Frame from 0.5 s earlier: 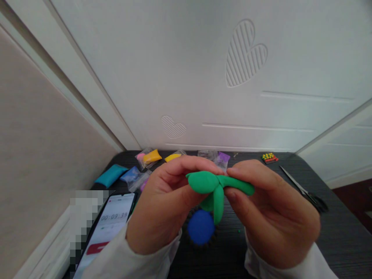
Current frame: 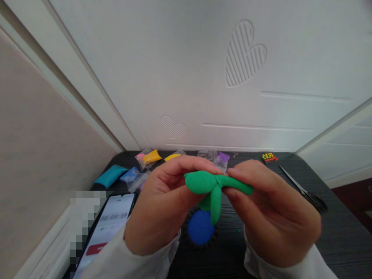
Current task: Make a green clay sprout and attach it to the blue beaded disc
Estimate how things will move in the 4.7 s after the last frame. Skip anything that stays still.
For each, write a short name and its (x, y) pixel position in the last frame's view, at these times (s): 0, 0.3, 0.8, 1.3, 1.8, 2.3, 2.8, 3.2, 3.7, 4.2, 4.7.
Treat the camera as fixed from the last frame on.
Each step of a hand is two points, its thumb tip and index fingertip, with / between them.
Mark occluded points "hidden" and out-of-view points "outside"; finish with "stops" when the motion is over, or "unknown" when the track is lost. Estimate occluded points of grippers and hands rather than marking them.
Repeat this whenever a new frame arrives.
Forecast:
green clay sprout: (214, 188) (211, 187) (202, 202) (209, 224) (210, 231) (205, 232) (201, 231) (198, 230) (196, 224) (194, 183) (194, 177)
left hand: (210, 180)/(213, 171) (209, 181)/(209, 166) (204, 199)/(207, 187) (209, 217)/(209, 174) (207, 221)/(209, 177) (195, 208)/(201, 190) (198, 217)/(198, 197) (186, 204)/(191, 192) (192, 212)/(188, 189) (198, 178)/(185, 163) (197, 174)/(194, 164)
right hand: (228, 195)/(233, 173) (229, 193)/(239, 168) (239, 222)/(231, 169) (225, 242)/(219, 201) (224, 249)/(220, 217) (228, 249)/(223, 217) (231, 248)/(224, 211) (232, 238)/(224, 211) (232, 226)/(224, 204) (229, 222)/(229, 177) (216, 191)/(209, 175)

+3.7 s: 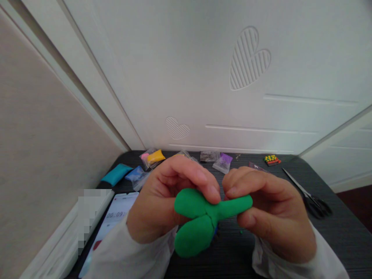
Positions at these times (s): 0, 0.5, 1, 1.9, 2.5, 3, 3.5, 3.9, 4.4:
green clay sprout: (207, 217) (204, 180) (201, 176) (217, 206) (209, 221) (204, 218) stops
left hand: (203, 206)/(201, 185) (207, 176)/(196, 161) (204, 173)/(200, 164) (193, 211)/(197, 203) (190, 209)/(197, 204) (190, 208)/(197, 203) (189, 207)/(197, 204) (190, 207)/(197, 205) (192, 211)/(199, 207)
right hand: (240, 221)/(233, 200) (237, 218)/(237, 176) (221, 190)/(215, 174) (212, 214)/(209, 206) (211, 221)/(203, 213) (209, 218)/(203, 210) stops

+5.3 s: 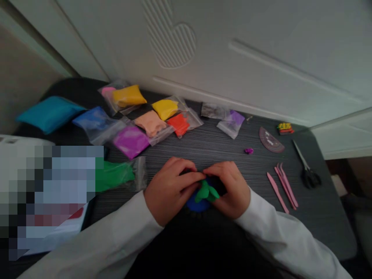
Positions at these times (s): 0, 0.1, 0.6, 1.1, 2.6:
green clay sprout: (205, 191) (206, 189) (206, 188) (205, 190) (205, 178)
right hand: (205, 190)/(203, 174) (210, 190)/(206, 170) (284, 198)/(285, 188) (214, 196)/(208, 181) (260, 206)/(252, 189)

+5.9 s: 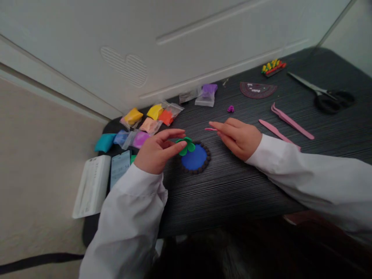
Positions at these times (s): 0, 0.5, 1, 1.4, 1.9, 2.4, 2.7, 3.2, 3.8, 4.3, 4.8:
thin pink sculpting tool: (216, 130) (203, 140) (199, 144) stops
left hand: (187, 144)/(185, 132) (188, 142)/(188, 138) stops
right hand: (221, 136)/(210, 125) (211, 144)/(206, 141) (206, 148)/(203, 147) (205, 147)/(202, 146) (205, 148)/(202, 146) (204, 147)/(203, 147) (204, 148)/(202, 146) (205, 147)/(202, 146) (206, 147)/(203, 145) (207, 144)/(204, 144) (207, 144)/(204, 143)

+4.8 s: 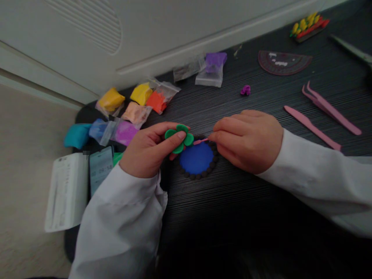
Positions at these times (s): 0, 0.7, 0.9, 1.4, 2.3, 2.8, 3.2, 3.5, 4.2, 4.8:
thin pink sculpting tool: (203, 141) (203, 141) (204, 140) (204, 138) (205, 130) (205, 134) (205, 134) (204, 135) (210, 135) (210, 136)
right hand: (218, 142)/(211, 139) (214, 142)/(212, 141) (214, 142)/(211, 141) (217, 139)/(212, 137) (219, 135)/(212, 131) (219, 139)/(211, 136) (220, 139)/(211, 136) (219, 139)/(210, 136) (228, 139)/(217, 135) (227, 142)/(218, 139)

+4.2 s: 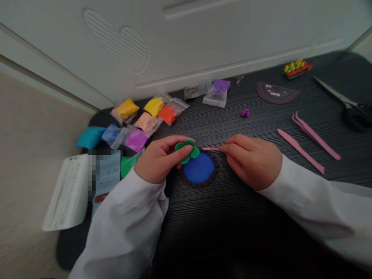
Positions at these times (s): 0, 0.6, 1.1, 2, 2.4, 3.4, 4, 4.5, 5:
thin pink sculpting tool: (213, 149) (213, 150) (209, 149) (210, 159) (208, 171) (227, 208) (205, 186) stops
left hand: (194, 148)/(195, 143) (194, 149)/(196, 143) (194, 149)/(196, 143) (194, 149)/(196, 143) (188, 149)/(193, 141) (189, 156)/(195, 151) (190, 157)/(196, 149) (190, 160)/(196, 152) (192, 162)/(197, 151)
right hand: (228, 155)/(219, 149) (228, 156)/(219, 153) (224, 156)/(214, 151) (224, 165)/(216, 159) (228, 179)/(216, 174) (223, 213)/(216, 203) (206, 193)/(203, 188) stops

